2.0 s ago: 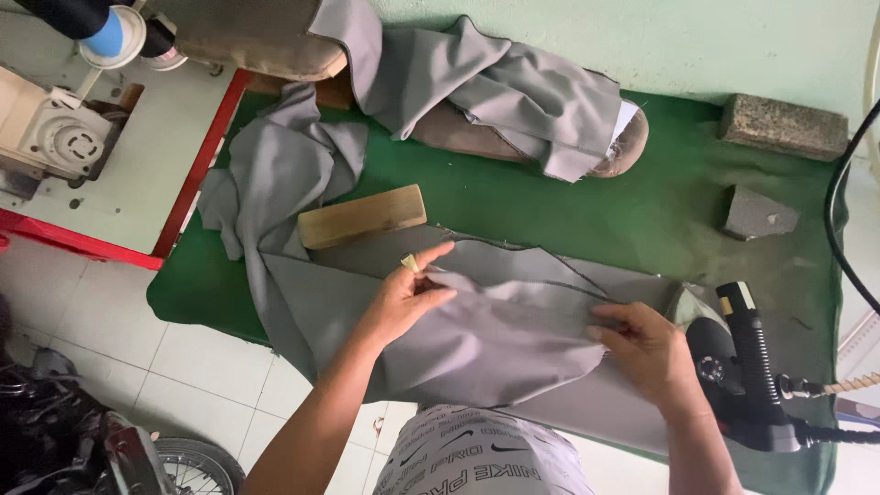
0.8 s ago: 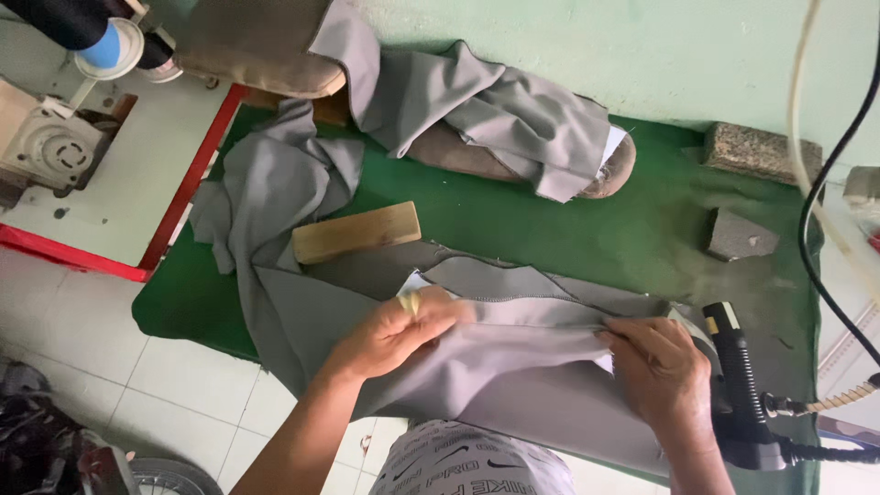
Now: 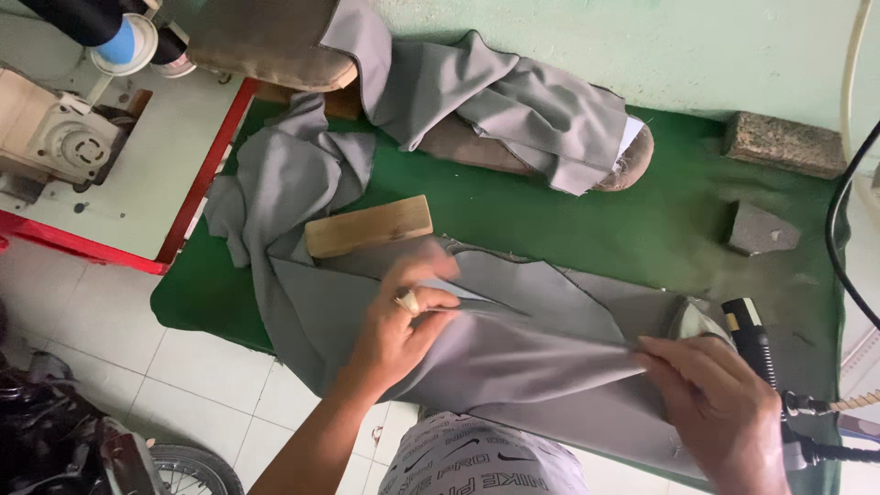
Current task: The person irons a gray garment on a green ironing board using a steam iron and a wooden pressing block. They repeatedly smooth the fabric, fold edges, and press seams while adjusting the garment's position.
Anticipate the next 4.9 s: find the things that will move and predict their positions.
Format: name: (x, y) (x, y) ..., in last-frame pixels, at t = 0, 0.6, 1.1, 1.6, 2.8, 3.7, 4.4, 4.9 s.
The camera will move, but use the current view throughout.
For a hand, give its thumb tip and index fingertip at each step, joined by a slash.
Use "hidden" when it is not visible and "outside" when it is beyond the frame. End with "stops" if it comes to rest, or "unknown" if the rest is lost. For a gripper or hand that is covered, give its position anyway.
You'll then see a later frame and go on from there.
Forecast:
gray garment piece with white pocket lining: (351, 305) (303, 332) (348, 292) (358, 292) (356, 298) stops
steam iron with black handle: (745, 374) (745, 374) (745, 374) (745, 374) (745, 374) (745, 374) (640, 433) (590, 418)
left hand: (454, 305)/(454, 302) (307, 300)/(313, 298) (483, 282)/(484, 273) (516, 385)/(518, 343) (523, 405)/(531, 369) (511, 398)/(531, 380) (517, 398)/(525, 379) (512, 381)/(517, 360)
right hand: (643, 359)/(643, 345) (448, 424)/(446, 428) (535, 376)/(540, 383) (534, 377)/(535, 382) (542, 418)/(545, 391) (591, 412)/(572, 400) (620, 416)/(647, 425) (556, 427)/(605, 430)

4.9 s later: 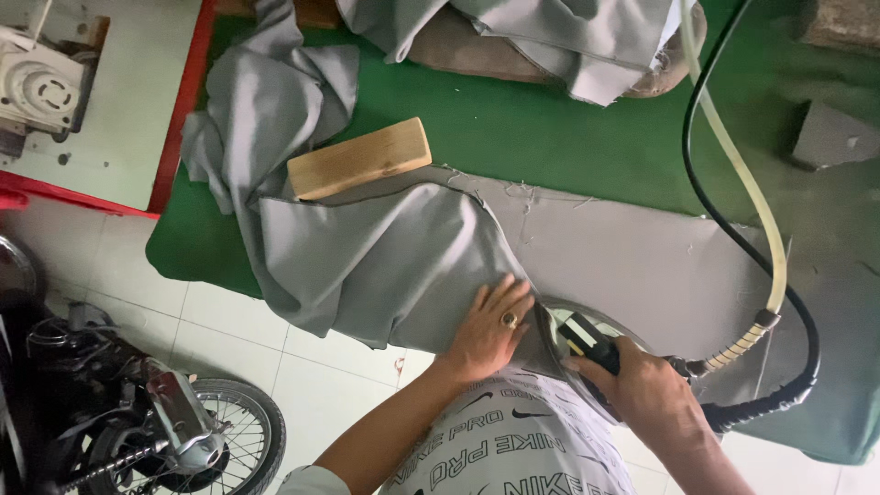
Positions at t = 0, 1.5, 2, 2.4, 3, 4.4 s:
steam iron with black handle: (608, 364) (546, 300) (538, 288) (536, 283) (533, 275) (543, 291)
left hand: (523, 321)/(529, 299) (495, 219)/(484, 206) (494, 214)/(487, 203) (497, 210)/(488, 194) (437, 173)/(441, 180) (479, 208)/(484, 209)
right hand: (570, 369)/(624, 371) (507, 272)/(556, 292) (503, 256)/(549, 289) (507, 258)/(558, 261) (504, 244)/(551, 255) (512, 263)/(559, 283)

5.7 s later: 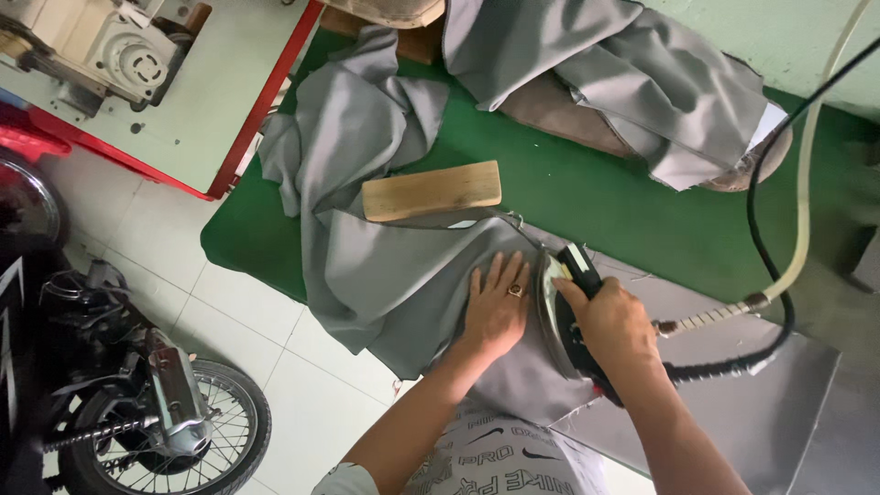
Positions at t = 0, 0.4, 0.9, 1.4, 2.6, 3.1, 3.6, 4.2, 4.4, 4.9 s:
steam iron with black handle: (577, 316) (563, 289) (562, 276) (580, 301) (638, 394) (663, 414) (708, 439) (678, 447) (635, 431) (596, 390)
wooden pressing block: (432, 191) (432, 191) (432, 191) (432, 191) (546, 234) (553, 249) stops
left hand: (525, 296)/(527, 265) (517, 295)/(513, 267) (589, 436)/(595, 387) (499, 288)/(493, 287) (554, 245)/(557, 257) (555, 263)/(573, 273) (569, 373)/(565, 375) (563, 398)/(557, 352) (564, 389)/(551, 333) (521, 361)/(498, 316)
right hand: (557, 284)/(601, 299) (544, 255)/(586, 275) (534, 232)/(576, 260) (551, 261)/(592, 281) (601, 368)/(643, 373) (632, 408)/(682, 419) (676, 421)/(724, 439) (643, 422)/(667, 419) (607, 409)/(639, 416) (558, 385)/(597, 375)

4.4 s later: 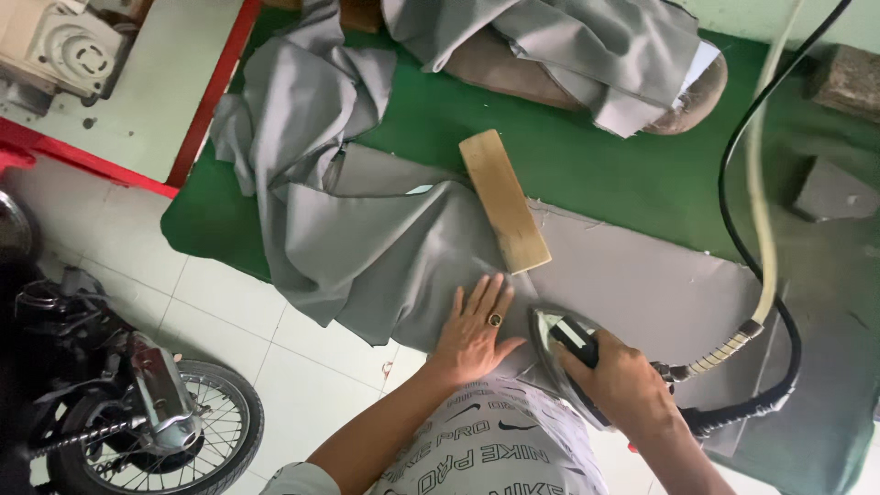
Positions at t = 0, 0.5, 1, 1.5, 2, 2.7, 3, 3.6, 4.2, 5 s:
steam iron with black handle: (584, 366) (547, 332) (531, 339) (554, 344) (543, 322) (502, 245) (503, 246) (545, 342) (626, 385) (553, 311)
wooden pressing block: (505, 201) (505, 201) (505, 201) (509, 200) (533, 162) stops
left hand: (523, 339)/(508, 286) (481, 316)/(458, 276) (452, 301)/(446, 266) (503, 217)/(547, 203) (468, 249)/(474, 233) (529, 378)/(539, 343) (553, 399)/(561, 348) (474, 297)/(472, 267) (518, 330)/(501, 280) (504, 307)/(482, 262)
right hand: (556, 347)/(590, 354) (509, 329)/(550, 319) (478, 349)/(516, 344) (520, 325)/(557, 322) (520, 307)/(550, 315) (472, 206)/(510, 218) (469, 208)/(508, 221) (523, 326)/(557, 326) (611, 371)/(635, 383) (533, 289)/(566, 296)

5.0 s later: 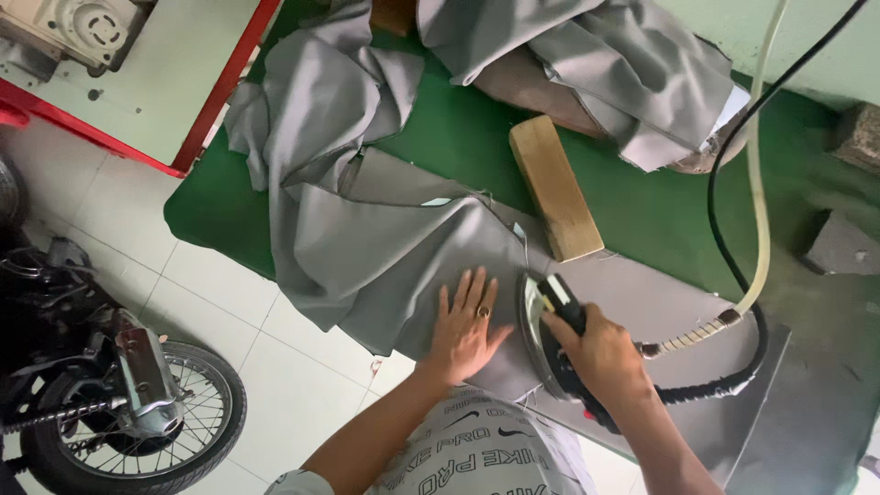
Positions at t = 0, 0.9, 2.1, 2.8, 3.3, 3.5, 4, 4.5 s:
steam iron with black handle: (564, 341) (556, 342) (547, 306) (531, 276) (524, 259) (545, 301) (582, 396) (593, 404)
wooden pressing block: (555, 188) (555, 188) (555, 188) (555, 188) (555, 188) (555, 188) (564, 188) (517, 253)
left hand: (512, 329)/(494, 282) (511, 240)/(515, 234) (512, 222)/(516, 206) (480, 274)/(484, 231) (510, 353)/(487, 302) (504, 345)/(488, 302) (558, 201)/(594, 185) (505, 252)/(530, 262)
right hand: (546, 318)/(577, 326) (543, 312)/(573, 330) (530, 274)/(569, 281) (511, 239)/(549, 248) (496, 224)/(540, 232) (514, 267)/(554, 276) (562, 377)/(595, 380) (575, 392)/(606, 402)

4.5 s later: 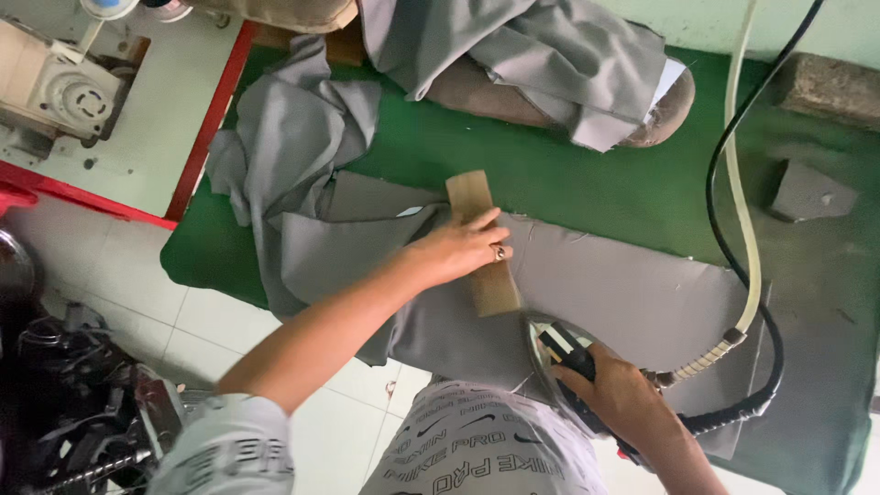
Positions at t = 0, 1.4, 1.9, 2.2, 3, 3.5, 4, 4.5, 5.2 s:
gray garment piece with white pocket lining: (344, 252) (344, 252) (344, 252) (344, 252) (353, 253) (360, 235) (399, 109) (407, 183) (402, 190)
steam iron with black handle: (577, 377) (724, 351) stops
wooden pressing block: (483, 243) (538, 300) (506, 269) (509, 280) (610, 255) stops
left hand: (474, 245)/(499, 250) (484, 323)/(474, 285) (478, 322)/(469, 284) (462, 299)/(462, 274) (484, 243)/(488, 250) (394, 165)/(376, 189) (386, 167)/(392, 164) (424, 307)/(433, 292) (351, 237)/(351, 239)
right hand: (558, 368)/(592, 375) (520, 322)/(529, 288) (482, 274)/(490, 242) (491, 303)/(496, 265) (538, 342)/(553, 331) (528, 260)/(530, 256) (594, 199)/(582, 199) (552, 333)/(547, 319) (454, 353)/(460, 299)

